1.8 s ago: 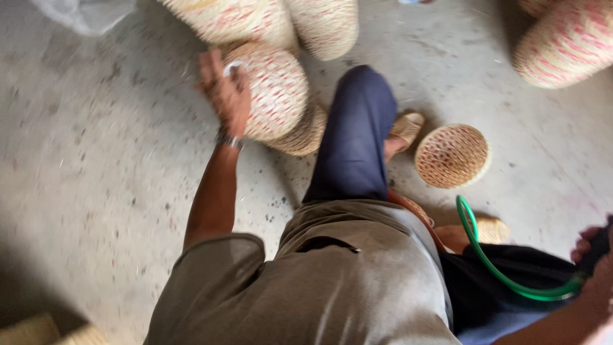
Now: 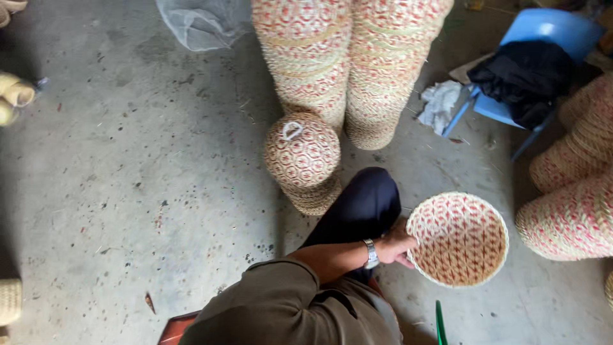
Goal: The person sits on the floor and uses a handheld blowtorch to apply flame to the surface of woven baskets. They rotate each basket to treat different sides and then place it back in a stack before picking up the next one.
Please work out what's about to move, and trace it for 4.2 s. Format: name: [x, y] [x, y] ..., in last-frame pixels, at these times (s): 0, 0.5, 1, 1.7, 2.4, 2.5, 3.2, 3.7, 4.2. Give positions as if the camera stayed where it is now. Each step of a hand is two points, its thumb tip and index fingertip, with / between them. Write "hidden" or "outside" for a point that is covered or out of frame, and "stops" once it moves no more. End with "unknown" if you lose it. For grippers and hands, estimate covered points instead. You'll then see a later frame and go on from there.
gas blowtorch with green hose: hidden hidden hidden [513, 297] [538, 299] [538, 301] [543, 308] [530, 305] [481, 271]
red-patterned woven dome basket: [457, 240] [439, 251] [448, 181] [456, 141] [449, 172] [447, 173] [436, 181] [433, 173] [457, 218]
left hand: [417, 243]/[424, 231] [409, 259]/[414, 246] [415, 200]/[417, 188] [409, 169]/[406, 151] [404, 173]/[404, 158] [403, 171]/[404, 156] [399, 163]/[403, 142] [399, 152]/[409, 134] [415, 202]/[417, 191]

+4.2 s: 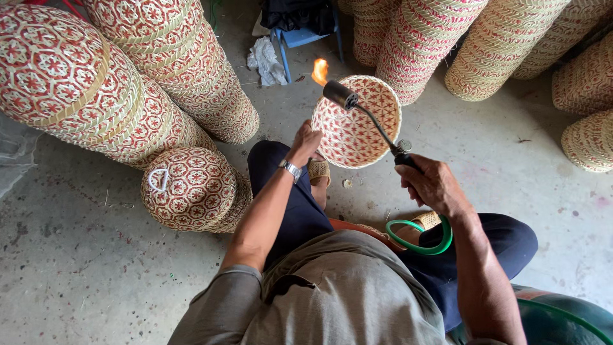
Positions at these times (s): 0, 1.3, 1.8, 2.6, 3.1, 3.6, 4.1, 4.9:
gas blowtorch with green hose: [391, 145] [429, 130] [412, 141] [385, 159] [400, 154] [421, 153] [427, 148] [447, 167]
red-patterned woven dome basket: [356, 122] [395, 183] [380, 138] [333, 89] [318, 86] [318, 89] [332, 99] [332, 98]
left hand: [321, 132]/[318, 123] [374, 153]/[372, 134] [342, 152]/[342, 145] [308, 128]/[296, 115] [301, 128]/[287, 118] [293, 122]/[283, 112] [297, 116]/[292, 108] [291, 87]/[289, 94]
right hand: [409, 168]/[410, 178] [414, 166]/[425, 175] [374, 146]/[380, 154] [399, 181]/[402, 179] [402, 180]/[408, 183] [426, 176]/[428, 188] [431, 171]/[432, 183] [454, 191]/[450, 207]

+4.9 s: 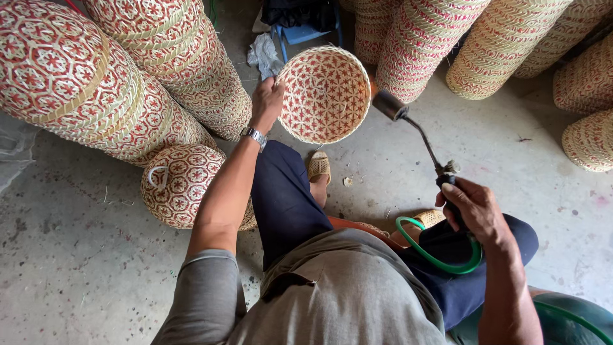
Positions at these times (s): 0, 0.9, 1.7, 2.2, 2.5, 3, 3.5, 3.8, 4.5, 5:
gas blowtorch with green hose: [436, 163] [434, 163] [426, 155] [430, 149] [435, 154] [438, 152] [430, 154] [419, 166] [436, 145] [414, 160]
red-patterned woven dome basket: [323, 95] [316, 99] [330, 96] [319, 108] [310, 101] [308, 99] [306, 88] [309, 79] [308, 77] [308, 86]
left hand: [281, 83]/[280, 91] [301, 72]/[297, 53] [316, 97]/[317, 82] [286, 91]/[291, 91] [261, 87]/[267, 89] [252, 92]/[261, 87] [256, 100]/[268, 89] [263, 104]/[274, 93] [267, 89]/[274, 90] [269, 102]/[279, 96]
right hand: [442, 186]/[439, 203] [445, 182]/[442, 199] [434, 176]/[433, 195] [446, 169]/[444, 188] [451, 175]/[448, 193] [451, 175]/[447, 191] [443, 179]/[440, 194] [432, 185]/[430, 201] [442, 168]/[440, 185] [428, 184]/[429, 200]

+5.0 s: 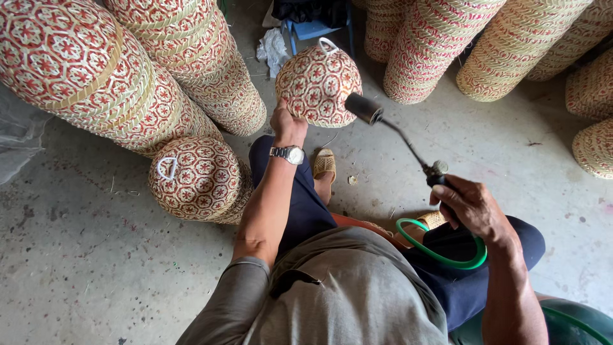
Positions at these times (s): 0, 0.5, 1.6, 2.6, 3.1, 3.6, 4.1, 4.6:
gas blowtorch with green hose: [422, 164] [460, 149] [446, 141] [516, 178] [559, 201] [459, 146] [404, 95] [362, 52]
red-patterned woven dome basket: [319, 85] [332, 96] [172, 155] [191, 173] [179, 175] hidden hidden hidden
left hand: [278, 99]/[289, 93] [292, 92]/[298, 92] [119, 183]/[126, 166] [203, 169]/[145, 149] [243, 150]/[208, 125] [455, 176]/[451, 164] [408, 117]/[408, 117] [371, 70]/[371, 67]
right hand: [436, 188]/[435, 204] [468, 169]/[464, 186] [454, 167]/[451, 180] [458, 148]/[457, 154] [541, 199]/[545, 204] [432, 175]/[443, 167] [461, 167]/[471, 163] [514, 63]/[535, 42]

